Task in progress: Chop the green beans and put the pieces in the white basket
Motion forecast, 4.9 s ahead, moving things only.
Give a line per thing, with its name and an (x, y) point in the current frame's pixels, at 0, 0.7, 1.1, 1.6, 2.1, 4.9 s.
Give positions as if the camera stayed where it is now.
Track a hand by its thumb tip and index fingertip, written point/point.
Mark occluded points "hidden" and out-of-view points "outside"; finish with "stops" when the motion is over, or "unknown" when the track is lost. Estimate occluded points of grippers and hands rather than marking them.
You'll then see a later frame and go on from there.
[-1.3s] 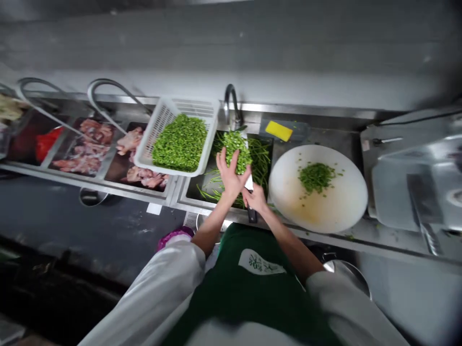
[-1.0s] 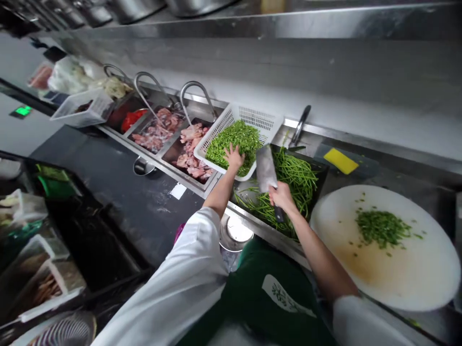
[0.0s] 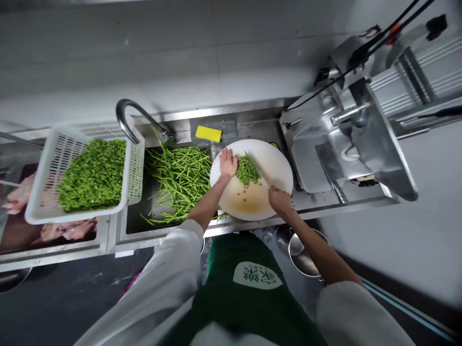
steel cleaver with black handle: (263, 176) (274, 178) (261, 175) (239, 181) (90, 173) (251, 181)
small pile of chopped green beans: (247, 170) (254, 171) (256, 168) (234, 170) (66, 175) hidden
left hand: (237, 156)/(233, 150) (259, 185)/(255, 164) (263, 180)/(259, 164) (243, 179)/(241, 168) (80, 169)/(68, 162) (192, 204)/(181, 190)
right hand: (273, 192)/(273, 191) (272, 191)/(277, 195) (257, 188)/(263, 191) (233, 195)/(239, 199) (110, 192)/(110, 191) (249, 205)/(257, 197)

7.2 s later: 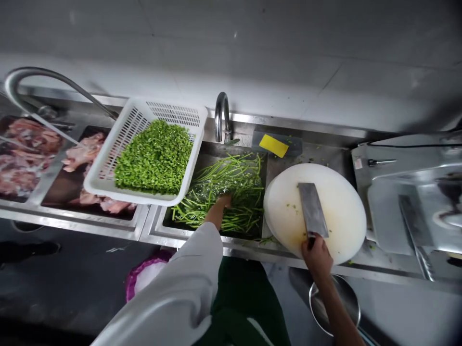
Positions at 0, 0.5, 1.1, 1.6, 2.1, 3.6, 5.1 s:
steel cleaver with black handle: (313, 214) (313, 214) (313, 215) (335, 219) (375, 229) (359, 219) (364, 225)
bunch of long green beans: hidden hidden (238, 186) (257, 164) (322, 206) (318, 208) (318, 209)
right hand: (307, 241)/(313, 234) (307, 241)/(313, 234) (307, 241)/(313, 231) (331, 245)/(331, 235) (375, 251)/(366, 247) (365, 247)/(357, 236) (368, 253)/(358, 244)

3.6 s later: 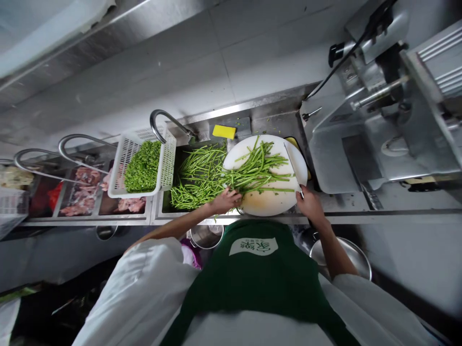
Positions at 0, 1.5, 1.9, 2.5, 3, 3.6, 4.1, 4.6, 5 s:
steel cleaver with black handle: (294, 170) (296, 174) (296, 171) (304, 170) (305, 172) (298, 172) stops
bunch of long green beans: (254, 171) (259, 172) (260, 178) (258, 172) (261, 180) (262, 177) (261, 179) (256, 170) (254, 169)
left hand: (235, 202)/(242, 204) (257, 161)/(249, 154) (263, 194)/(260, 169) (268, 169)/(254, 148) (273, 188)/(278, 170) (265, 168)/(262, 161) (269, 195)/(264, 168) (266, 173)/(261, 160) (280, 176)/(281, 176)

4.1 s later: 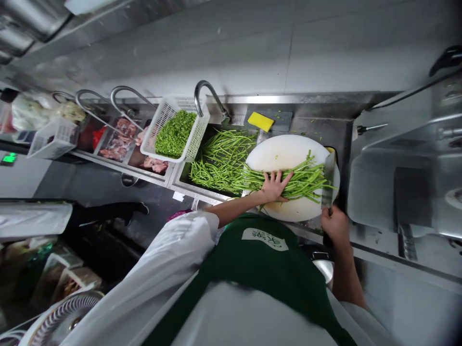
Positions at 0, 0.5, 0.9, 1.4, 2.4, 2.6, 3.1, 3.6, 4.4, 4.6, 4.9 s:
steel cleaver with black handle: (328, 186) (328, 186) (331, 186) (330, 186) (328, 183) (331, 183) (323, 176) (322, 176) (326, 177) stops
bunch of long green beans: (284, 181) (283, 171) (281, 169) (284, 171) (282, 173) stops
left hand: (286, 200)/(292, 171) (293, 177)/(291, 162) (307, 185)/(307, 185) (269, 168)/(273, 167) (290, 187)/(296, 165) (285, 189)/(289, 170) (287, 190)/(286, 162) (302, 179)/(304, 165) (300, 184)/(300, 180) (297, 183)/(295, 184) (303, 185)/(301, 186)
right hand: (324, 208)/(322, 209) (325, 209)/(321, 205) (327, 209)/(324, 209) (326, 209)/(322, 209) (327, 203)/(328, 199) (332, 206)/(332, 199) (328, 204)/(328, 196) stops

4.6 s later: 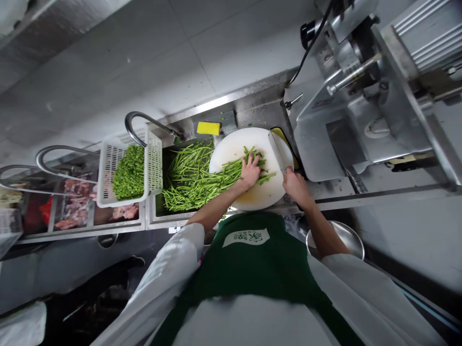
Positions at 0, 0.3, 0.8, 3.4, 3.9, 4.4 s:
steel cleaver with black handle: (278, 157) (279, 156) (279, 151) hidden hidden (281, 148)
left hand: (259, 171)/(259, 172) (264, 171)/(263, 172) (265, 171)/(265, 169) (139, 289)/(137, 290) unknown
right hand: (286, 176)/(286, 173) (286, 176)/(287, 173) (284, 165)/(285, 162) unknown

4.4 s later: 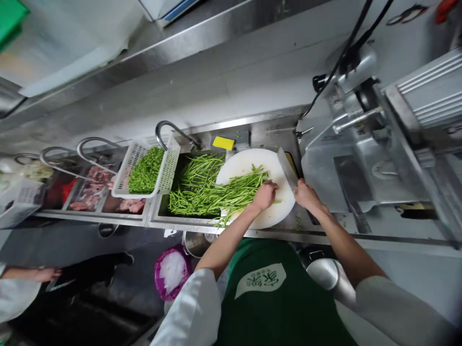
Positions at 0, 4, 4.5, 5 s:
bunch of long green beans: (242, 190) hidden (218, 208) (243, 192)
left hand: (273, 192)/(279, 192) (193, 240)/(196, 235) (150, 249)/(153, 247) (250, 196)/(238, 174)

